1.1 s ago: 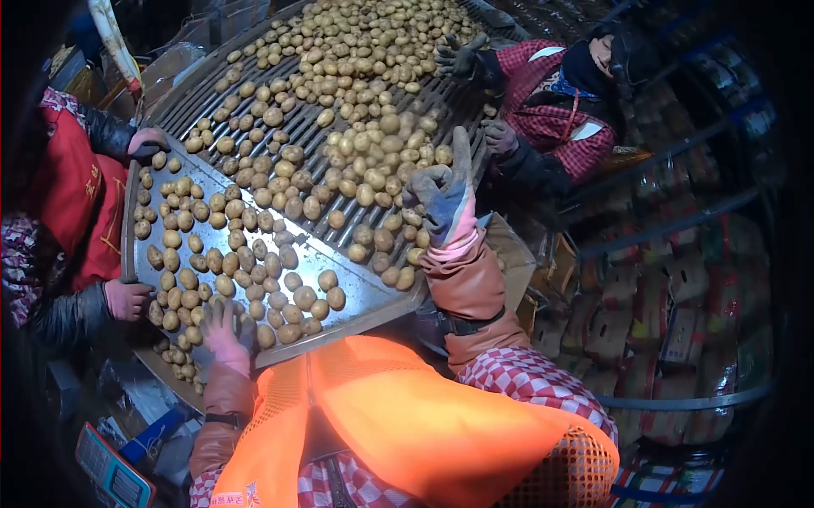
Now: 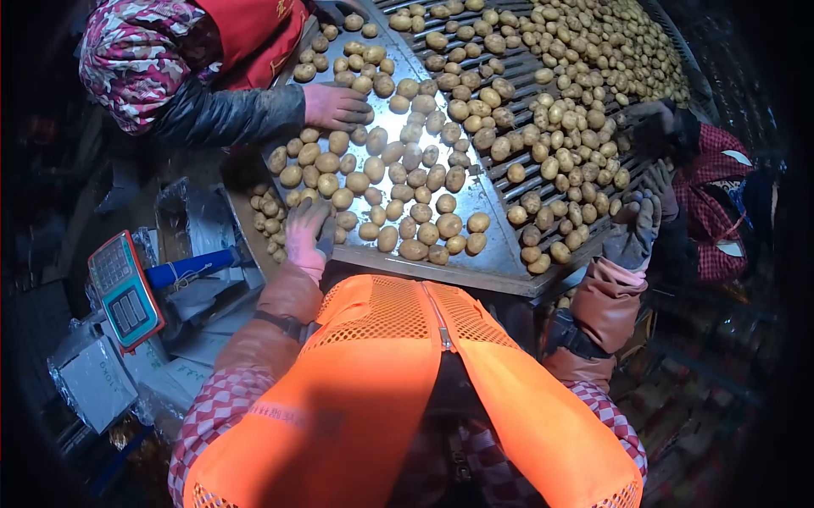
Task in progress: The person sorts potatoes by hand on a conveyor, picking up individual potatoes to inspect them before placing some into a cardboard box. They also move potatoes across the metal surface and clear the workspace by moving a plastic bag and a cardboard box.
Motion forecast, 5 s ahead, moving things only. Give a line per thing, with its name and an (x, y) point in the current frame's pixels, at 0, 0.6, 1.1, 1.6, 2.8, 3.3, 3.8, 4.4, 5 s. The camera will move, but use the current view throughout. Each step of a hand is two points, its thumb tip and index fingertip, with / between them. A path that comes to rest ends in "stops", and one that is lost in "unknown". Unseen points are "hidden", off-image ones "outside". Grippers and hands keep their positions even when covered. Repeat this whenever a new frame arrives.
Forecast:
yellow-brown oval potato: hidden hidden (338, 135) (462, 178) hidden hidden hidden hidden hidden
left hand: (331, 222)/(330, 205) (317, 192)/(316, 172) (344, 140)/(339, 123) (467, 186)/(468, 168) (390, 215)/(387, 189) (388, 219)/(388, 193) (385, 220)/(385, 193) (391, 184)/(392, 146) (549, 292)/(572, 231)
right hand: (643, 211)/(647, 196) (647, 216)/(698, 195) (655, 233)/(713, 220) (541, 241)/(559, 211) (562, 211)/(570, 180) (613, 278)/(613, 272) (561, 227)/(548, 224) (582, 268)/(572, 256) (534, 211)/(513, 211)

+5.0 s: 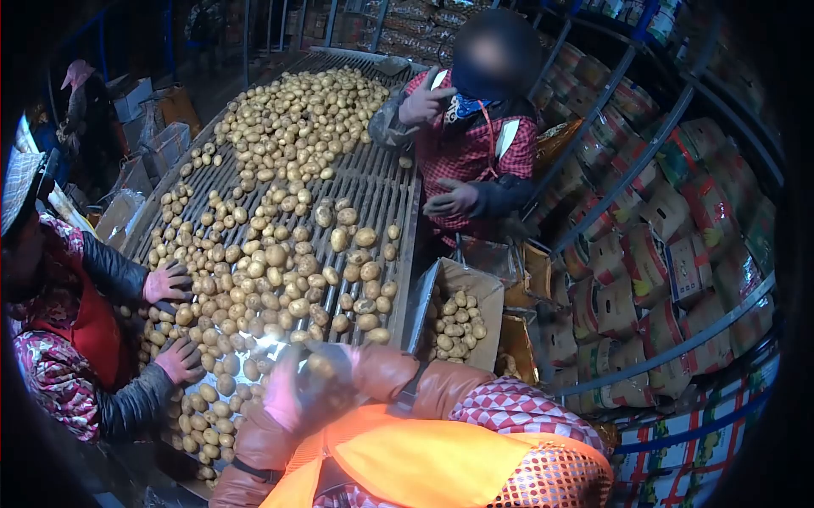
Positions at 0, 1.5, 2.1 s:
round potato with a dark spot: (320, 366) (333, 410) (379, 403)
left hand: (341, 390)/(304, 347) (257, 433)/(242, 413) (275, 425)/(254, 394)
right hand: (308, 343)/(300, 356) (322, 408)/(312, 397) (382, 380)/(365, 379)

